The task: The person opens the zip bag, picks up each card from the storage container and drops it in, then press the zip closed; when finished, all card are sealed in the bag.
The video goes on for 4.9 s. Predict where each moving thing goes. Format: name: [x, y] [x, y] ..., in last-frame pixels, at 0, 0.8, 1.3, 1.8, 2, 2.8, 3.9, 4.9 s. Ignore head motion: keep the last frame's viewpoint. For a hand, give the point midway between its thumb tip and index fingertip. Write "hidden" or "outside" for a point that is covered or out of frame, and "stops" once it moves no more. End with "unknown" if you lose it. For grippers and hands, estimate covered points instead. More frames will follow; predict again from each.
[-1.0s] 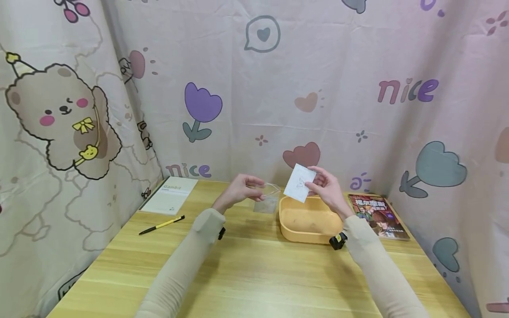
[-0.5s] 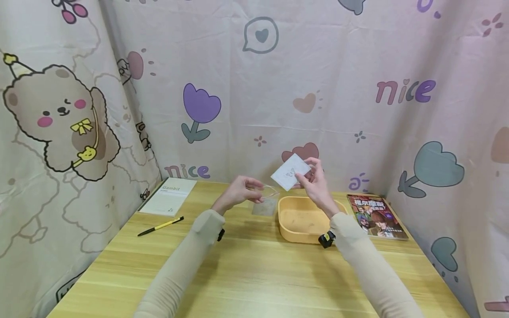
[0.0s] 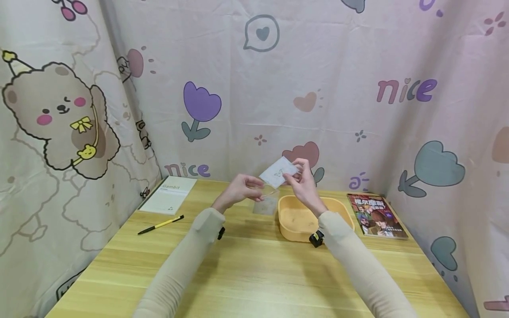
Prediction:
clear plastic zip bag: [266, 200] [266, 200] [265, 200] [266, 200] [268, 204] [265, 203] [261, 207] [259, 210]
white card with a drawing: [278, 172] [271, 184] [267, 194] [266, 203] [268, 209] [264, 208] [260, 212] [259, 215]
left hand: [258, 191] [259, 191] [258, 191] [258, 191] [257, 194] [249, 184] [251, 192] [255, 196]
right hand: [284, 170] [273, 180] [270, 189] [269, 194] [271, 192] [270, 187] [262, 194] [256, 196]

